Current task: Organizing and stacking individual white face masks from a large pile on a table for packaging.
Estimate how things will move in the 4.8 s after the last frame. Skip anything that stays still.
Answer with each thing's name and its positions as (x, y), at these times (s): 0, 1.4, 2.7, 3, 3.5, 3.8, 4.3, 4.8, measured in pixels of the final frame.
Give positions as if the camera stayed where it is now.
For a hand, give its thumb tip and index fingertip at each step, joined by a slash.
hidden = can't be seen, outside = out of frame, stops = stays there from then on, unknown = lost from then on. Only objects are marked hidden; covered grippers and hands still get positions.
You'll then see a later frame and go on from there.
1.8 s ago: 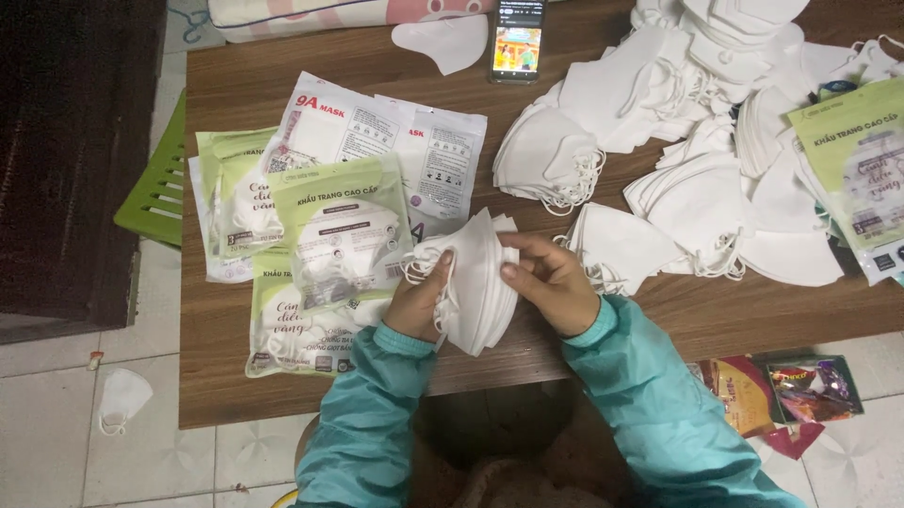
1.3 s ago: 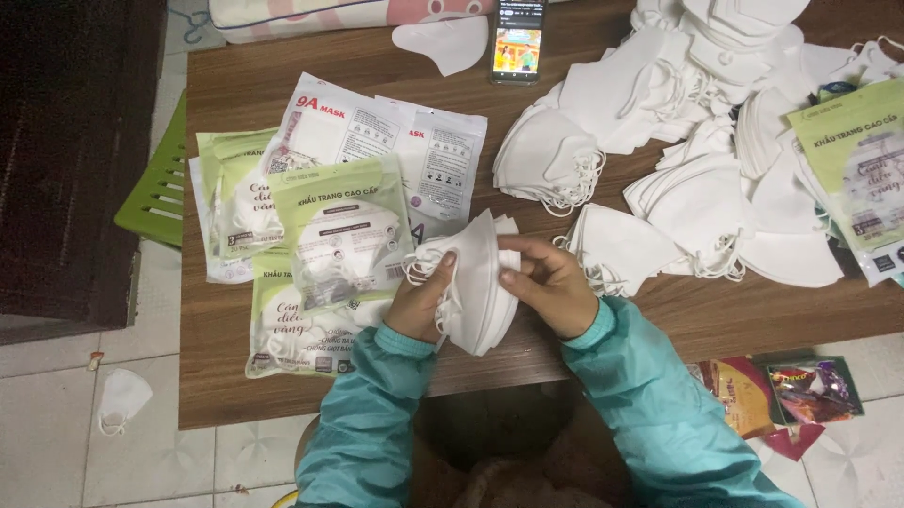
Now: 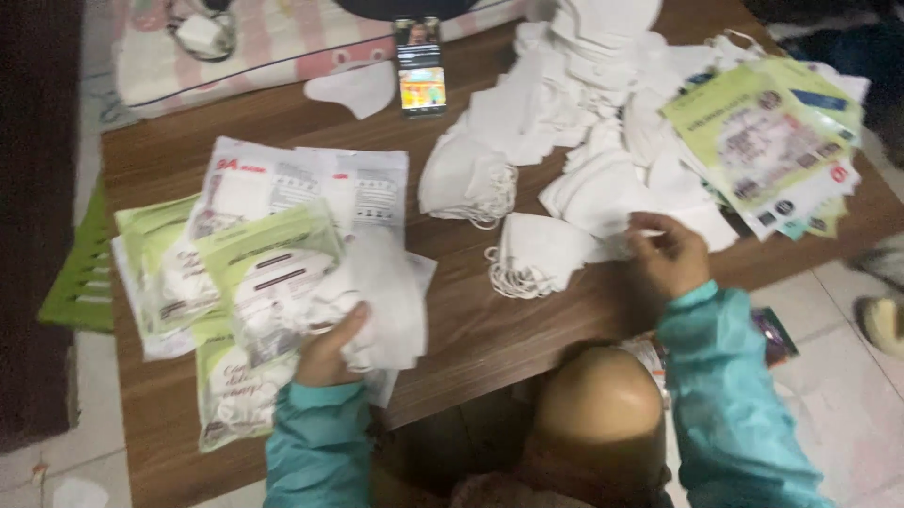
stack of white face masks: (376, 299) (269, 306) (297, 298) (441, 323) (603, 219) (591, 224) (597, 225) (587, 229)
green mask packaging bag: (749, 137) (745, 123) (471, 273) (479, 273) (475, 310) (480, 302) (420, 258) (396, 281)
left hand: (361, 313)/(360, 311) (261, 330)/(276, 295) (282, 315)/(293, 296) (463, 340)/(440, 324) (501, 329)/(482, 291) (469, 263)/(445, 214) (383, 249)/(382, 240) (447, 327)/(444, 325)
right hand: (634, 234)/(636, 217) (708, 183)/(727, 163) (407, 320)/(403, 257) (454, 335)/(441, 303) (612, 235)/(615, 220) (600, 237)/(605, 220) (600, 242)/(608, 218) (593, 244)/(600, 222)

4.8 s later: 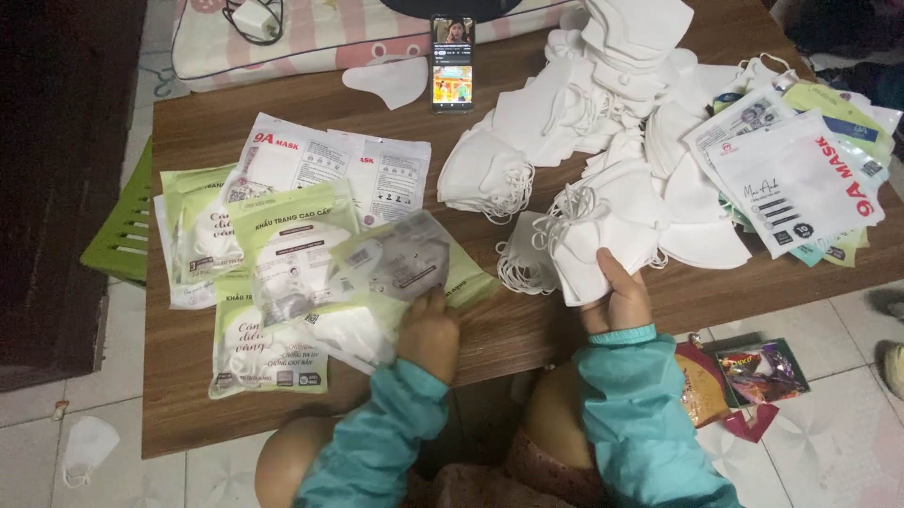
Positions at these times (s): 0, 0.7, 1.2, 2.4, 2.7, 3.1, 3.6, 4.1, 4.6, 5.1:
stack of white face masks: (600, 240) (559, 263) (463, 298) (474, 299) (462, 319) (413, 297) (428, 331) (308, 219) (263, 230) (263, 230)
green mask packaging bag: (410, 268) (414, 257) (401, 270) (401, 268) (386, 306) (411, 295) (438, 325) (308, 216) (263, 225) (263, 225)
white face mask: hidden hidden hidden hidden hidden hidden hidden hidden (542, 248) (519, 255)
left hand: (453, 319)/(451, 317) (447, 306)/(449, 289) (464, 297)/(456, 287) (446, 306)/(449, 298) (447, 317)/(448, 305) (471, 336)/(474, 327) (404, 331)/(365, 278) (290, 280)/(295, 232) (411, 264)/(388, 215) (444, 286)/(449, 266)
right hand: (605, 254)/(614, 235) (576, 265)/(581, 243) (474, 293)/(473, 279) (471, 304)/(470, 295) (454, 328)/(441, 313) (457, 326)/(445, 310) (454, 306)/(443, 291) (568, 227)/(571, 216) (546, 254)/(564, 217) (532, 239)/(530, 221)

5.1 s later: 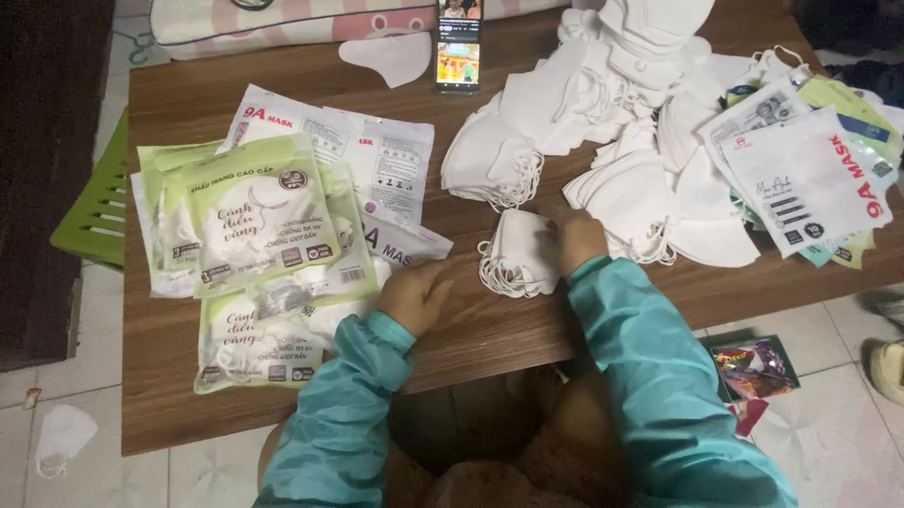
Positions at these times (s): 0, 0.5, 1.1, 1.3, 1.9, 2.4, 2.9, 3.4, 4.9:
white face mask: (525, 248) (481, 294) (452, 280) (451, 280) (451, 280) (452, 282) (450, 283) (437, 287) hidden
white face mask: hidden hidden (527, 248) (527, 248) (527, 248) (527, 248) (529, 249) (491, 288) (462, 287)
white face mask: hidden hidden hidden hidden hidden hidden hidden (541, 227) (528, 249)
left hand: (451, 280)/(455, 259) (452, 270)/(460, 266) (422, 260)/(435, 259) (424, 258)/(432, 257) (424, 260)/(434, 257) (427, 263)/(435, 259) (425, 261)/(430, 259) (434, 266)/(441, 263) (428, 266)/(440, 262)
right hand: (541, 232)/(538, 213) (488, 272)/(486, 259) (537, 251)/(549, 217) (550, 241)/(558, 229) (552, 247)/(557, 222) (543, 250)/(545, 223) (540, 245)/(547, 224) (492, 269)/(494, 265) (537, 247)/(546, 212)

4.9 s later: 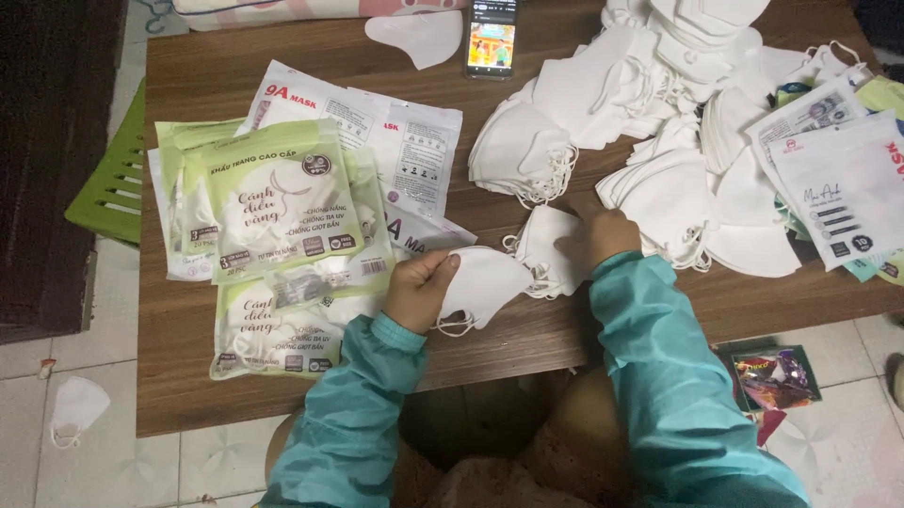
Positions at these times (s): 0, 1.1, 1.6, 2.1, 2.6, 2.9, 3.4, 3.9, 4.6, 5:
white face mask: (552, 246) (531, 306) (501, 295) (487, 284) (484, 284) (484, 284) (480, 279) (468, 269) hidden hidden
white face mask: hidden (552, 240) (552, 240) (552, 240) (552, 240) (552, 240) (554, 246) (529, 275) (490, 290) (481, 288)
right hand: (560, 243)/(571, 207) (522, 271)/(520, 263) (503, 267)/(503, 259) (541, 242)/(542, 226) (564, 244)/(574, 213) (563, 246)/(573, 220) (571, 234)/(582, 216) (555, 254)/(554, 235) (503, 275)/(501, 263) (494, 274)/(503, 236)

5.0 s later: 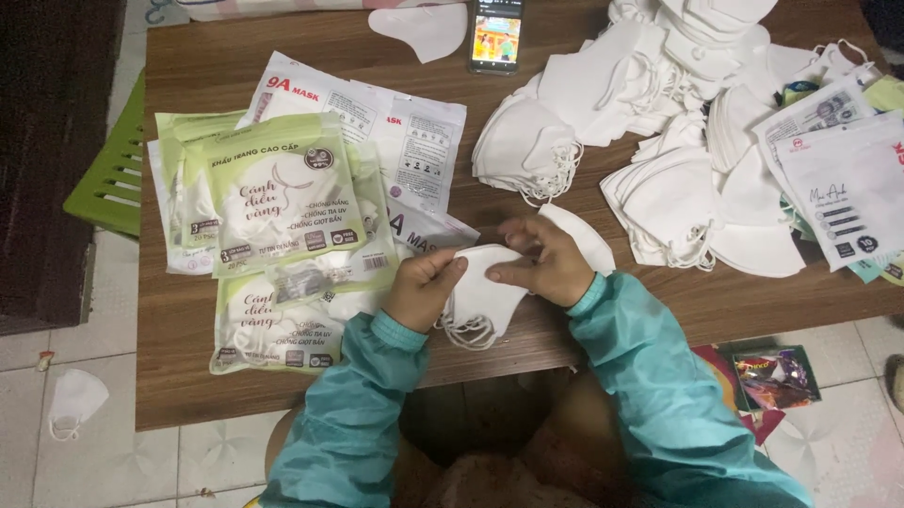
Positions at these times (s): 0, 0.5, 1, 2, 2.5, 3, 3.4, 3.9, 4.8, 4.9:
white face mask: (489, 286) (491, 277) (478, 266) (463, 254) hidden hidden hidden hidden hidden hidden
white face mask: (579, 233) (579, 233) (553, 247) (562, 264) (503, 292) (477, 267) (476, 269) (473, 268) hidden hidden
white face mask: hidden hidden hidden hidden (559, 235) (559, 235) (554, 252) (557, 252) (505, 291) (506, 292)
left hand: (459, 262)/(470, 256) (462, 268)/(456, 231) (449, 261)/(463, 244) (451, 247)/(456, 239) (473, 266)/(474, 259) (445, 250)/(450, 247) (446, 252)/(454, 251) (446, 250)/(450, 248) (463, 259)/(472, 258) (465, 259)/(473, 258)
right hand: (495, 273)/(504, 235) (502, 263)/(505, 250) (559, 242)/(570, 212) (571, 234)/(573, 222) (504, 261)/(506, 249) (559, 239)/(568, 217) (564, 245)/(573, 219) (575, 223)/(578, 216) (508, 261)/(509, 250) (508, 261)/(508, 250)

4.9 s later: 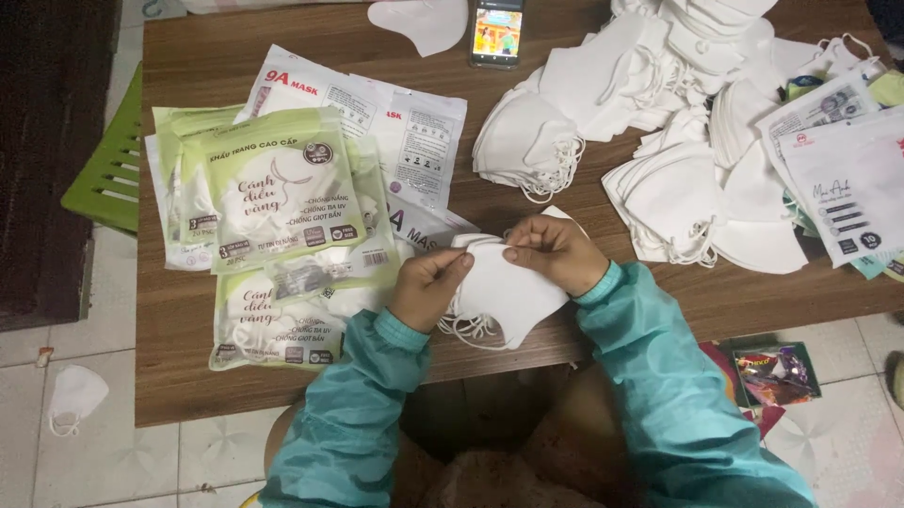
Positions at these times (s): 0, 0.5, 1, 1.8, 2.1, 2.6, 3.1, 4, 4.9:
white face mask: (508, 291) (505, 293) (484, 271) (481, 270) (484, 269) (479, 264) hidden hidden hidden
white face mask: hidden hidden (555, 250) (560, 242) (559, 240) (573, 217) (518, 296) (503, 292) (482, 269)
left hand: (466, 256)/(474, 254) (470, 261)/(475, 258) (451, 251)/(457, 246) (450, 249)/(457, 246) (449, 249)/(456, 247) (443, 247)/(450, 244) (465, 258)/(471, 257) (473, 265)/(477, 262) (437, 240)/(446, 244)
right hand: (509, 258)/(510, 246) (505, 260)/(507, 246) (559, 243)/(569, 216) (585, 218)/(582, 211) (581, 215)/(579, 210) (621, 185)/(624, 181) (519, 256)/(516, 253) (505, 259)/(502, 251) (506, 269)/(509, 239)

